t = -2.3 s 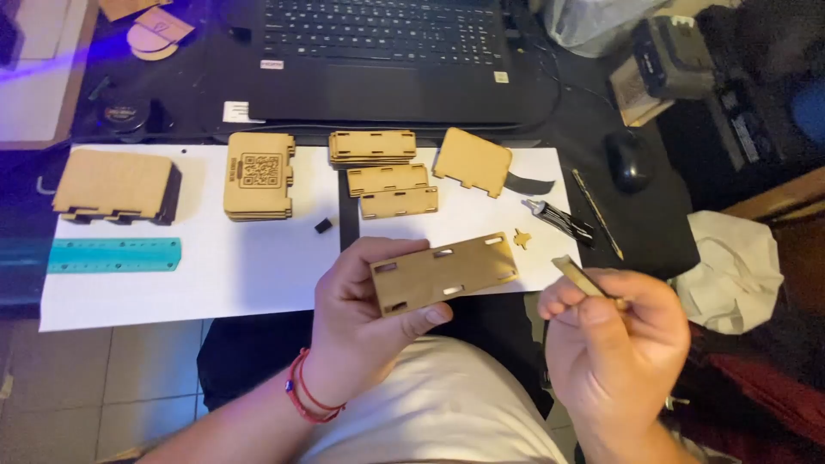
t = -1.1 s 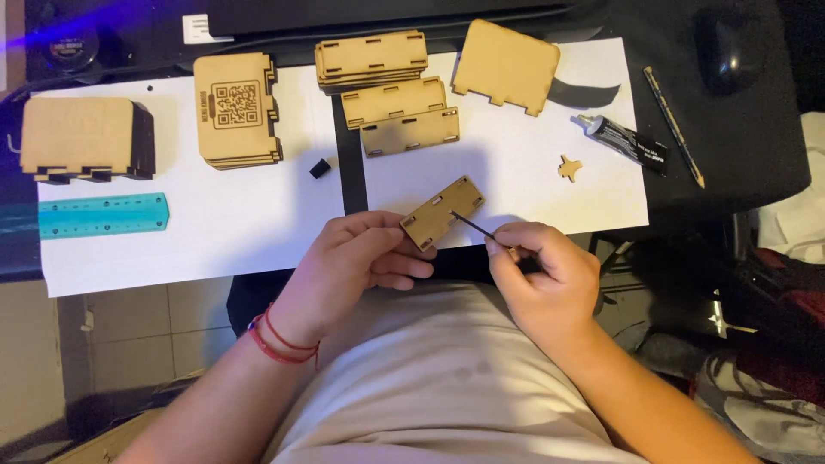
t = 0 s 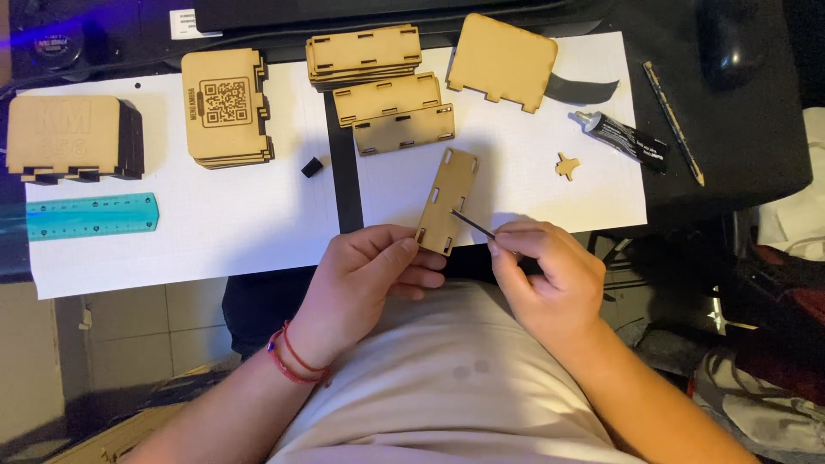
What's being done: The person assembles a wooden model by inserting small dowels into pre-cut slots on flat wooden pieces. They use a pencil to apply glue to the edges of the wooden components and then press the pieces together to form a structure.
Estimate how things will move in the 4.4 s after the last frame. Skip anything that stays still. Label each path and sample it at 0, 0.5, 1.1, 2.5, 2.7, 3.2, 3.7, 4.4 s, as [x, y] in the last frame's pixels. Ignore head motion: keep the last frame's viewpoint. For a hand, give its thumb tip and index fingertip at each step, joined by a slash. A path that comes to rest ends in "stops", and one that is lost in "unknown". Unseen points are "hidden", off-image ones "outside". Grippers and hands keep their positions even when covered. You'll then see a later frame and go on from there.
slotted rectangular wooden panel: [446, 201] [455, 205] [471, 200] [474, 201] [477, 202] [479, 205] [481, 199] [479, 190]
thin flat wooden stick: [487, 232] [485, 232] [517, 244] [513, 217] [527, 208] [499, 234] [507, 226] [515, 250]
left hand: [411, 244]/[434, 247] [406, 248]/[431, 255] [418, 243]/[440, 268] [414, 257]/[439, 287] [414, 257]/[428, 286] [426, 251]/[440, 283] [428, 256]/[445, 276] [424, 247]/[441, 295]
right hand: [496, 235]/[495, 241] [496, 243]/[498, 256] [524, 253]/[534, 264] [522, 233]/[533, 238] [532, 231]/[541, 239] [505, 255]/[510, 261] [511, 250]/[521, 257] [520, 266]/[538, 282]

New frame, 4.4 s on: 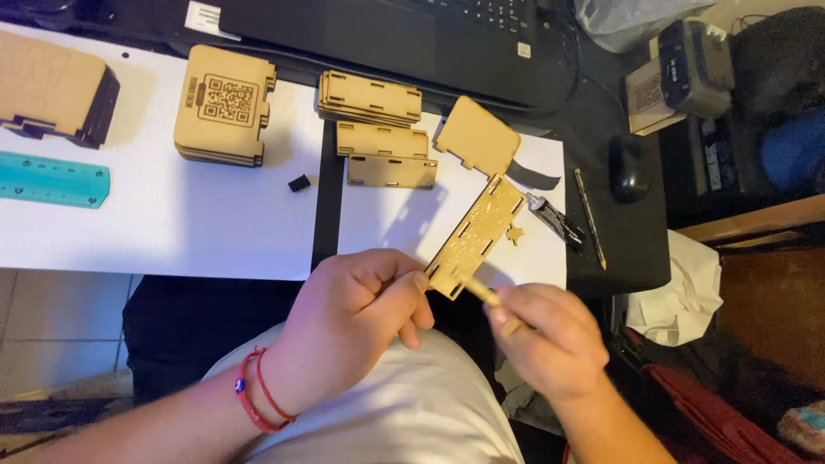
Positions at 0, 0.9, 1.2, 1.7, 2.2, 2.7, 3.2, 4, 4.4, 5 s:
slotted rectangular wooden panel: [474, 237] [477, 231] [478, 228] [472, 228] [472, 229] [475, 245] [476, 256] [475, 262] [478, 266] [468, 251]
thin flat wooden stick: [487, 294] [476, 295] [478, 298] [481, 302] [491, 301] [547, 257] [574, 266] [548, 264] [539, 262] [599, 279]
left hand: [417, 278]/[426, 324] [422, 280]/[429, 329] [420, 278]/[428, 325] [415, 275]/[422, 323] [418, 276]/[423, 321] [419, 286]/[420, 335] [412, 291]/[414, 340] [414, 292]/[415, 334] [417, 302]/[416, 347] [414, 288]/[418, 334]
right hand: [490, 309]/[502, 324] [487, 311]/[498, 321] [486, 316]/[497, 329] [489, 320]/[500, 326] [496, 318]/[514, 331] [552, 277]/[561, 287] [581, 280]/[598, 301] [555, 281]/[567, 289] [546, 282]/[554, 292] [603, 300]/[622, 306]

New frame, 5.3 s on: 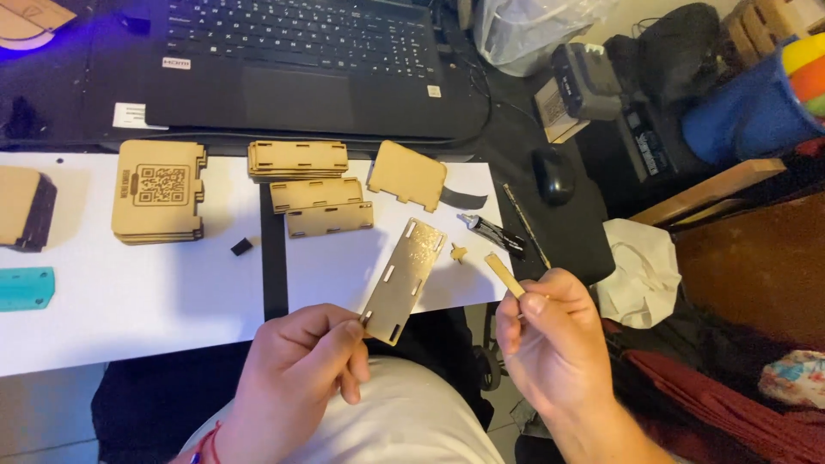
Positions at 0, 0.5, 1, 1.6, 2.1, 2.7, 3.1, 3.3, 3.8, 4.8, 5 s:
slotted rectangular wooden panel: [404, 280] [416, 291] [409, 284] [365, 262] [355, 266] stops
thin flat wooden stick: [511, 281] [435, 275] [501, 271] [456, 295] [362, 263] [323, 255] [329, 253] [329, 252] [441, 231] [461, 224] [458, 218]
left hand: [356, 327]/[363, 362] [363, 338]/[370, 372] [359, 326]/[365, 366] [316, 256]/[297, 277] [313, 308]/[297, 284] [319, 285]/[305, 264] [322, 286]/[312, 256] [321, 287]/[313, 256] [314, 290]/[312, 261] [285, 222]/[289, 212] [292, 225]/[291, 228]
right hand: [525, 301]/[530, 297] [453, 296]/[456, 301] [507, 285]/[520, 297] [465, 308]/[474, 316] [386, 272]/[376, 270] [338, 259]/[329, 249] [342, 252]/[338, 247] [341, 251]/[337, 246] [455, 225]/[455, 232] [472, 226]/[476, 214] [467, 235]/[472, 198]

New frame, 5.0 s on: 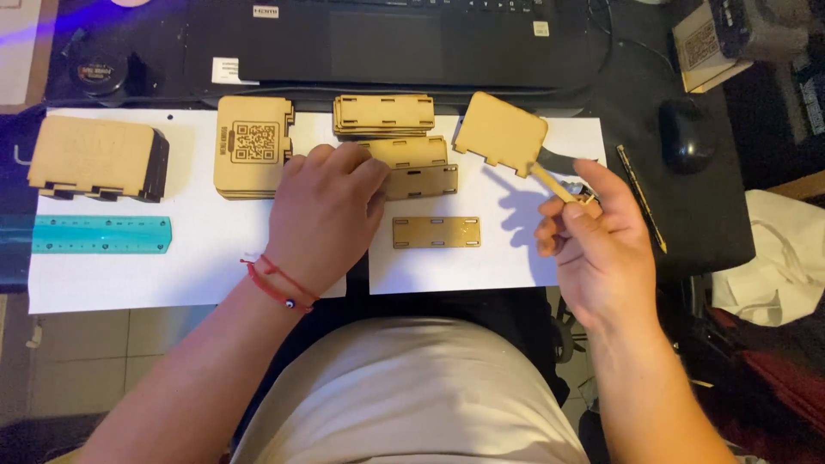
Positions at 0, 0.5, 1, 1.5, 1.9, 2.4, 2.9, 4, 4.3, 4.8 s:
slotted rectangular wooden panel: [436, 232] [436, 232] hidden hidden hidden hidden hidden [460, 238] [459, 254] [446, 288]
slotted rectangular wooden panel: [415, 182] [439, 192] [450, 226] [450, 229] [440, 230] [438, 232] [438, 231] [459, 234] [460, 249] [448, 284]
thin flat wooden stick: [559, 188] [557, 186] [492, 228] [490, 226] [491, 224] [490, 224] [521, 222] [574, 215] [582, 236] [583, 292]
left hand: [374, 188]/[373, 191] [398, 204]/[401, 202] [403, 248]/[406, 248] [414, 252]/[418, 239] [409, 251]/[413, 222] [406, 251]/[411, 225] [412, 241]/[401, 221] [429, 237]/[433, 241] [459, 264]/[448, 271] [457, 289]/[425, 304]
right hand: [569, 210]/[581, 165] [551, 206]/[544, 203] [499, 243]/[510, 234] [490, 232]/[498, 226] [486, 228]/[492, 224] [487, 227]/[492, 228] [520, 230]/[522, 234] [512, 223]/[563, 230] [501, 230]/[562, 241] [611, 295]/[587, 304]

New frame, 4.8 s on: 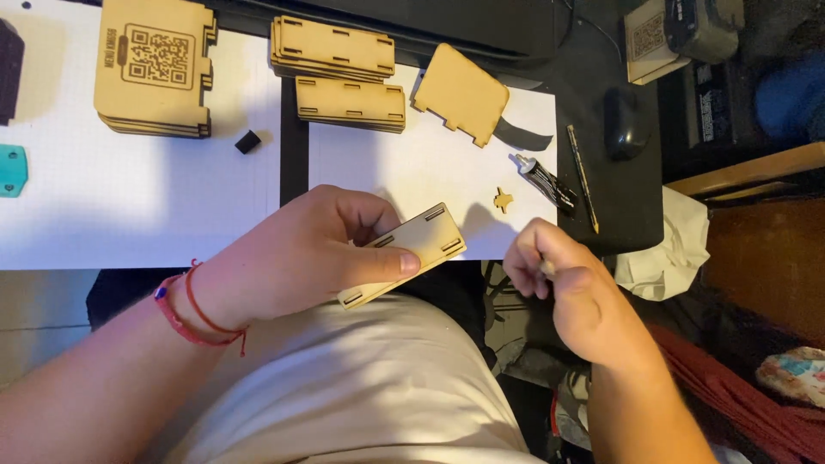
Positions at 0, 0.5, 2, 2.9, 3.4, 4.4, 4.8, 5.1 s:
slotted rectangular wooden panel: [402, 259] [403, 284] hidden hidden hidden [413, 281] [417, 307] [418, 309]
slotted rectangular wooden panel: [401, 255] [400, 280] [395, 285] [369, 256] [366, 257] [408, 277] [413, 303] [414, 307]
thin flat wooden stick: [547, 268] [504, 300] [550, 230] [526, 149] [531, 147] [507, 238] [491, 255] [493, 260]
left hand: [415, 260]/[380, 275] [427, 282]/[382, 304] [417, 285]/[333, 282] [372, 256]/[335, 288] [369, 254]/[338, 292] [425, 273]/[425, 279] [433, 304]/[407, 318] [436, 312]/[414, 323]
right hand: [584, 273]/[542, 280] [535, 312]/[518, 302] [574, 242]/[563, 242] [541, 155]/[532, 151] [539, 151]/[534, 149] [540, 235]/[530, 229] [515, 235]/[502, 233] [514, 244]/[501, 244]

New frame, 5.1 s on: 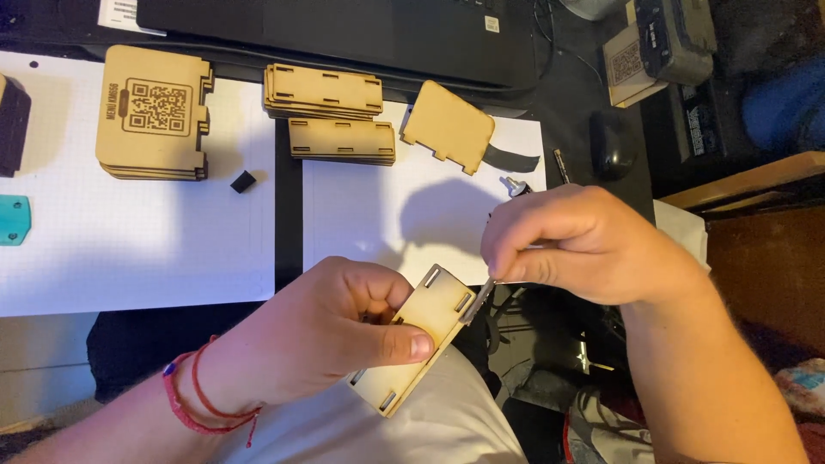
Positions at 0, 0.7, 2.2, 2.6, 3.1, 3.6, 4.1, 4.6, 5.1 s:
slotted rectangular wooden panel: [415, 343] [408, 328] [418, 313] [427, 307] [437, 273] stops
slotted rectangular wooden panel: [411, 340] [405, 326] [416, 315] [427, 311] [437, 279] [443, 273] [439, 276] stops
thin flat wooden stick: [486, 291] [494, 291] [472, 253] [493, 293] [523, 274] [526, 280] [530, 287] [526, 288] [537, 294]
left hand: [433, 345]/[412, 357] [425, 329]/[345, 324] [426, 329]/[362, 319] [430, 330]/[369, 323] [390, 300]/[380, 275] [383, 283]/[367, 275] [380, 284]/[354, 293] [381, 279]/[363, 279] [370, 278]/[364, 253]
right hand: [505, 276]/[494, 275] [520, 293]/[505, 301] [475, 303]/[469, 254] [450, 290]/[459, 292] [493, 275]/[492, 275] [499, 275]/[506, 287] [493, 285]/[506, 289] [486, 288]/[503, 285] [495, 297]/[502, 284]

